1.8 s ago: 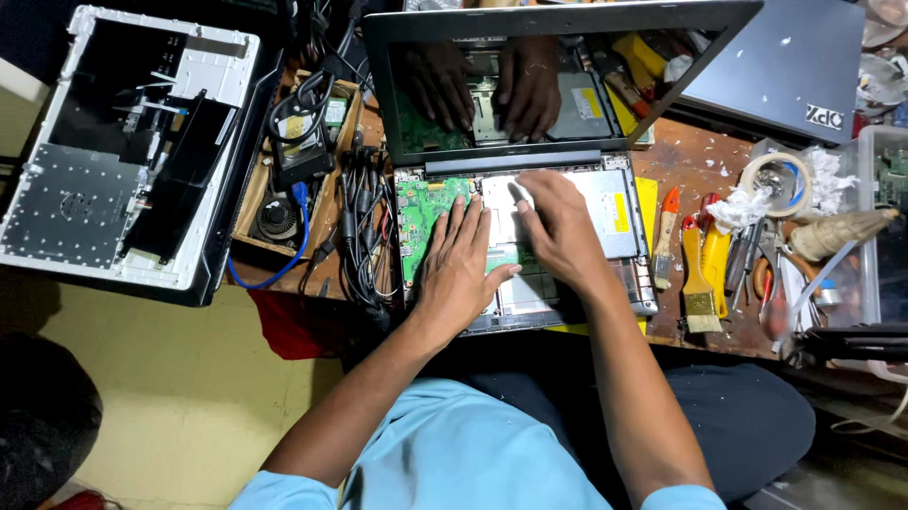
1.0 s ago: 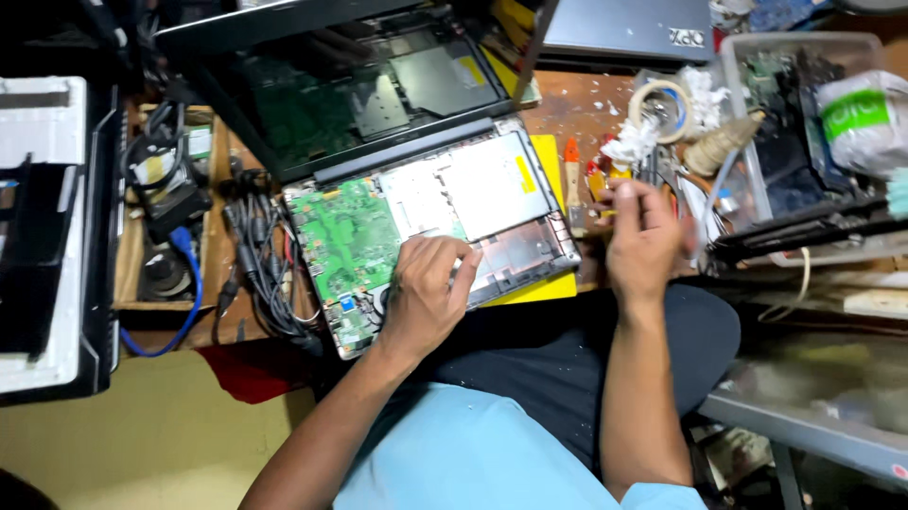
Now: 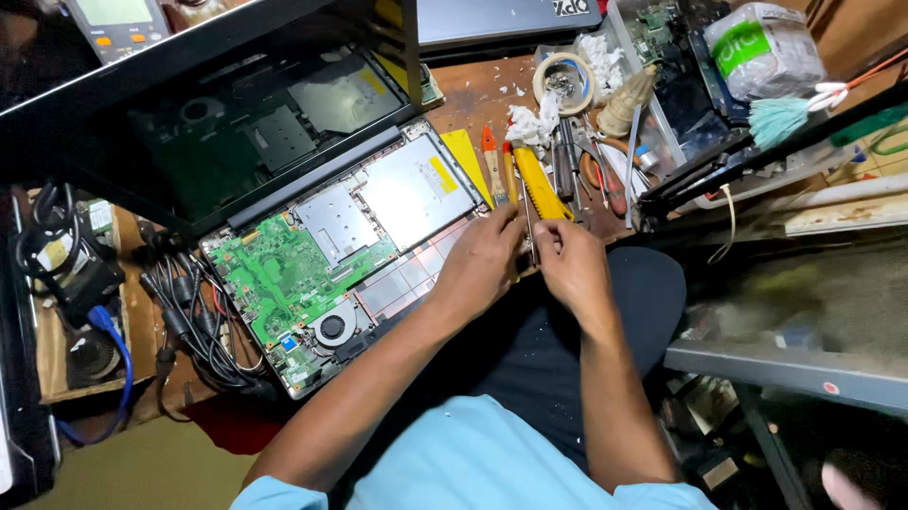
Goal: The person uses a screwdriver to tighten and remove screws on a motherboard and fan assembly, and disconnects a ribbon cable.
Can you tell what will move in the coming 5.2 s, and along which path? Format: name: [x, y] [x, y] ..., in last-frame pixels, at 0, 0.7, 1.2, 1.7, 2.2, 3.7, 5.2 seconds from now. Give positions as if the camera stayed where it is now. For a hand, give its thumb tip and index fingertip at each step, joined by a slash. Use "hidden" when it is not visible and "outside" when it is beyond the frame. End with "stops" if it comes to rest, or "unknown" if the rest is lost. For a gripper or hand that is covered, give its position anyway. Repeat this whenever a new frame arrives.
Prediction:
red-handled screwdriver: [521, 191] [521, 168] [540, 143] [418, 189] [420, 193] [349, 212] [78, 240]
left hand: [509, 255]/[525, 222] [511, 240]/[514, 230] [464, 241]/[474, 221] [356, 249]/[344, 227] [336, 250]/[342, 243] [249, 267]/[255, 253] [203, 245]/[147, 224]
right hand: [540, 224]/[540, 227] [552, 206]/[544, 212] [476, 214]/[466, 223] [388, 207]/[389, 204] [394, 211]/[394, 208] [316, 226]/[319, 224] [36, 252]/[83, 224]

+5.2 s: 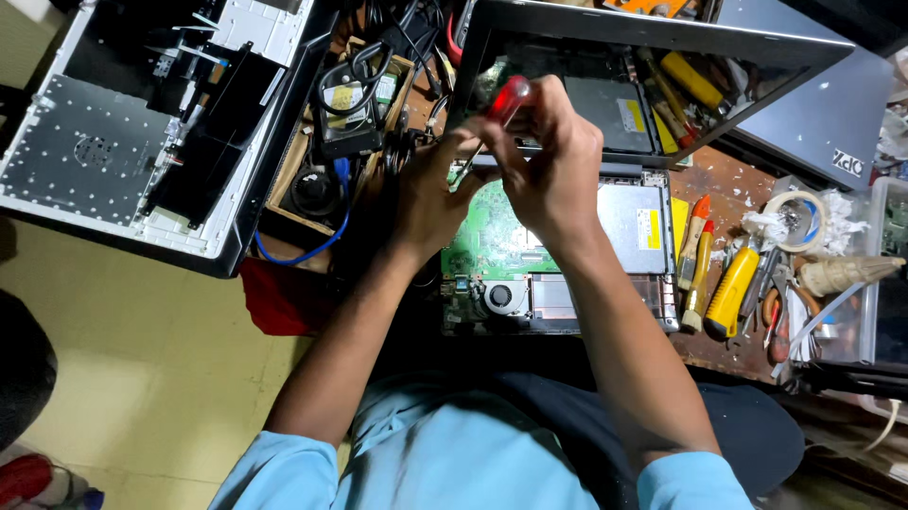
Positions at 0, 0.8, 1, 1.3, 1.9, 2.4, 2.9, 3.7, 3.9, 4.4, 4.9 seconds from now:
red-handled screwdriver: [491, 125] [479, 125] [499, 119] [639, 181] [679, 247] [664, 265] [682, 280] [662, 288] [656, 265] [598, 167] [559, 151]
left hand: [496, 172]/[484, 133] [456, 161]/[483, 156] [463, 162]/[480, 148] [481, 220]/[510, 187] [555, 241]/[554, 233] [538, 235]/[537, 246] [520, 225]/[531, 233] [511, 227]/[518, 237] [505, 223]/[514, 230] [486, 211]/[489, 197] [535, 189]/[537, 173]
right hand: [474, 117]/[503, 115] [474, 134]/[487, 121] [495, 124]/[501, 107] [621, 179]/[622, 156] [617, 239]/[625, 241] [597, 251]/[605, 257] [625, 257]/[633, 263] [600, 256]/[609, 263] [598, 242]/[601, 244] [566, 176]/[571, 179] [538, 170]/[550, 171]

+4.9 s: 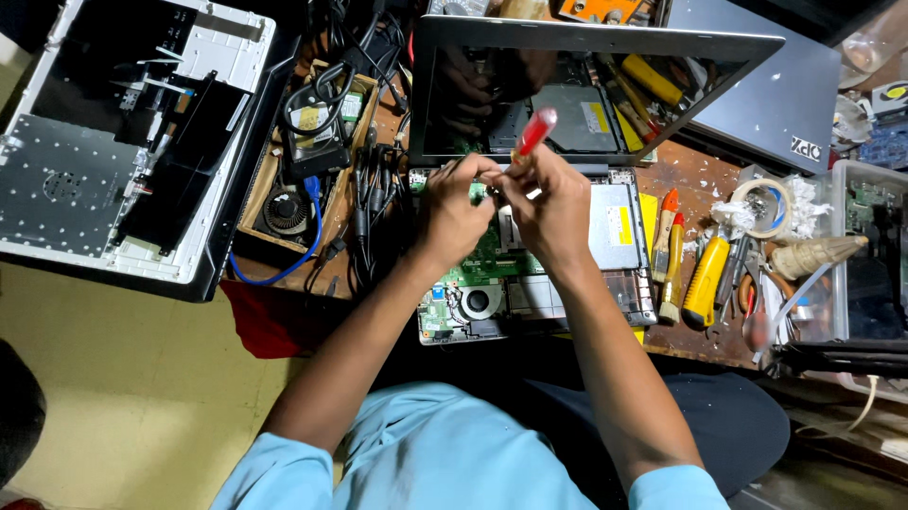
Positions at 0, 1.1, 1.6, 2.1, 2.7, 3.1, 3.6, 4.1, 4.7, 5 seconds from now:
red-handled screwdriver: [518, 154] [526, 141] [526, 142] [521, 134] [614, 166] [668, 235] [676, 251] [693, 264] [684, 268] [655, 227]
left hand: [499, 194]/[499, 177] [513, 151]/[510, 165] [494, 170]/[509, 177] [516, 165]/[523, 159] [493, 207]/[518, 183] [559, 244]/[549, 216] [552, 235]/[547, 233] [528, 215]/[537, 224] [526, 221]/[530, 229] [486, 216]/[475, 197]
right hand: [498, 175]/[509, 175] [508, 137]/[534, 123] [510, 131]/[527, 99] [527, 137]/[535, 117] [631, 150]/[643, 134] [617, 227]/[613, 223] [625, 236]/[620, 235] [634, 243]/[633, 241] [624, 245]/[624, 243] [586, 211]/[588, 212]

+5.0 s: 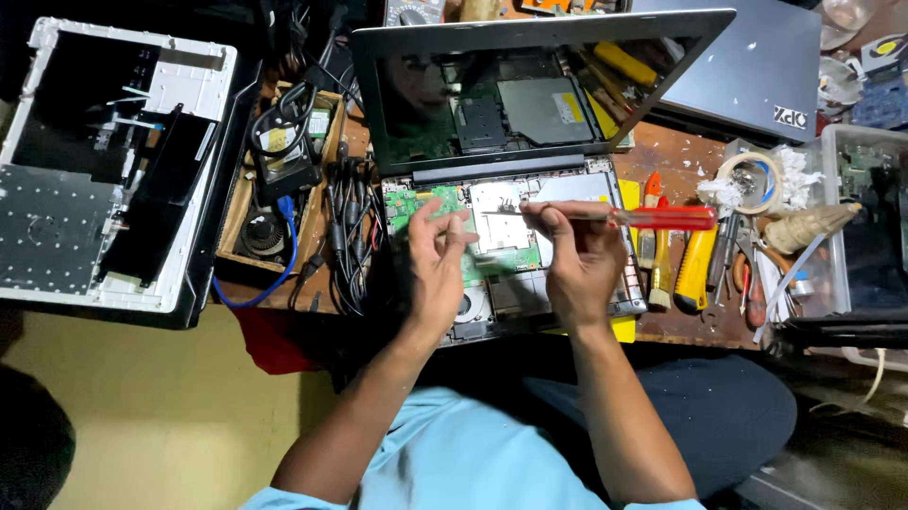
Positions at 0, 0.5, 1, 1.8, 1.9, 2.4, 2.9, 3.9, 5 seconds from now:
red-handled screwdriver: [616, 217] [533, 163] [480, 143] [502, 139] [504, 146] [501, 139] [498, 148] [650, 242] [656, 262]
left hand: [452, 220]/[442, 202] [434, 219]/[432, 200] [473, 182]/[482, 187] [496, 176]/[494, 139] [497, 171]/[496, 158] [501, 176]/[494, 151] [482, 173]/[493, 192] [532, 249]/[525, 236] [510, 238]/[511, 239]
right hand: [546, 206]/[548, 208] [491, 180]/[495, 182] [459, 177]/[485, 150] [495, 133]/[513, 137] [473, 137]/[529, 149] [498, 143]/[514, 137] [480, 140]/[484, 125] [575, 239]/[572, 232] [577, 246]/[577, 243]

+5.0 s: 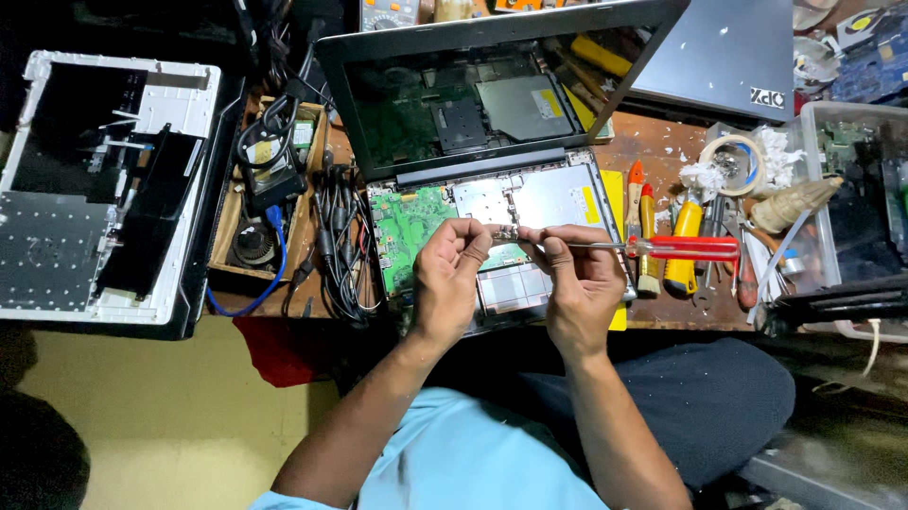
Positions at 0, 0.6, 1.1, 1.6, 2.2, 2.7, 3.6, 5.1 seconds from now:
red-handled screwdriver: [627, 246] [620, 256] [633, 267] [663, 277] [660, 266] [638, 239] [546, 191] [565, 169]
left hand: [487, 233]/[488, 234] [489, 236]/[492, 238] [487, 224]/[494, 231] [484, 226]/[485, 218] [490, 233]/[500, 223] [484, 232]/[490, 212] [563, 203]/[552, 191] [560, 201]/[555, 194]
right hand: [551, 236]/[550, 233] [540, 245]/[541, 245] [549, 246]/[550, 248] [569, 251]/[571, 253] [569, 245]/[570, 248] [564, 230]/[560, 227] [529, 206]/[539, 218] [553, 155]/[596, 151]

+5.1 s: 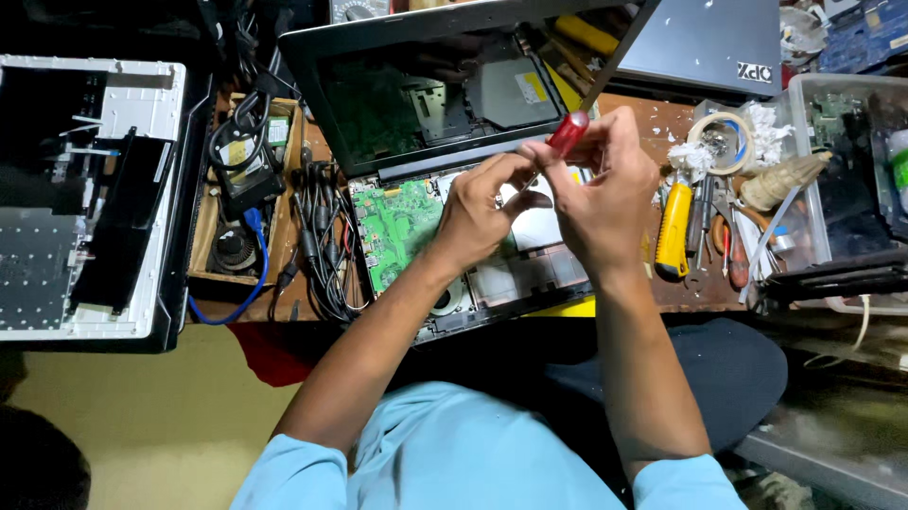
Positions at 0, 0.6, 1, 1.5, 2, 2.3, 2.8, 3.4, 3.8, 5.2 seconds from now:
red-handled screwdriver: [548, 157] [546, 158] [537, 153] [536, 157] [538, 159] [540, 163] [539, 154] [663, 214] [663, 228] [633, 200]
left hand: [545, 190]/[539, 183] [534, 177]/[535, 195] [522, 188]/[534, 199] [514, 196]/[527, 205] [516, 194]/[529, 207] [522, 186]/[519, 205] [517, 193]/[525, 201] [530, 235]/[523, 210] [520, 230]/[516, 229] [455, 213]/[461, 198]
right hand: [534, 143]/[579, 137] [517, 145]/[569, 136] [536, 145]/[559, 131] [538, 151]/[544, 135] [545, 155]/[541, 128] [513, 155]/[548, 133] [537, 146]/[547, 133] [605, 213]/[603, 208] [601, 220]/[600, 218] [553, 194]/[555, 197]

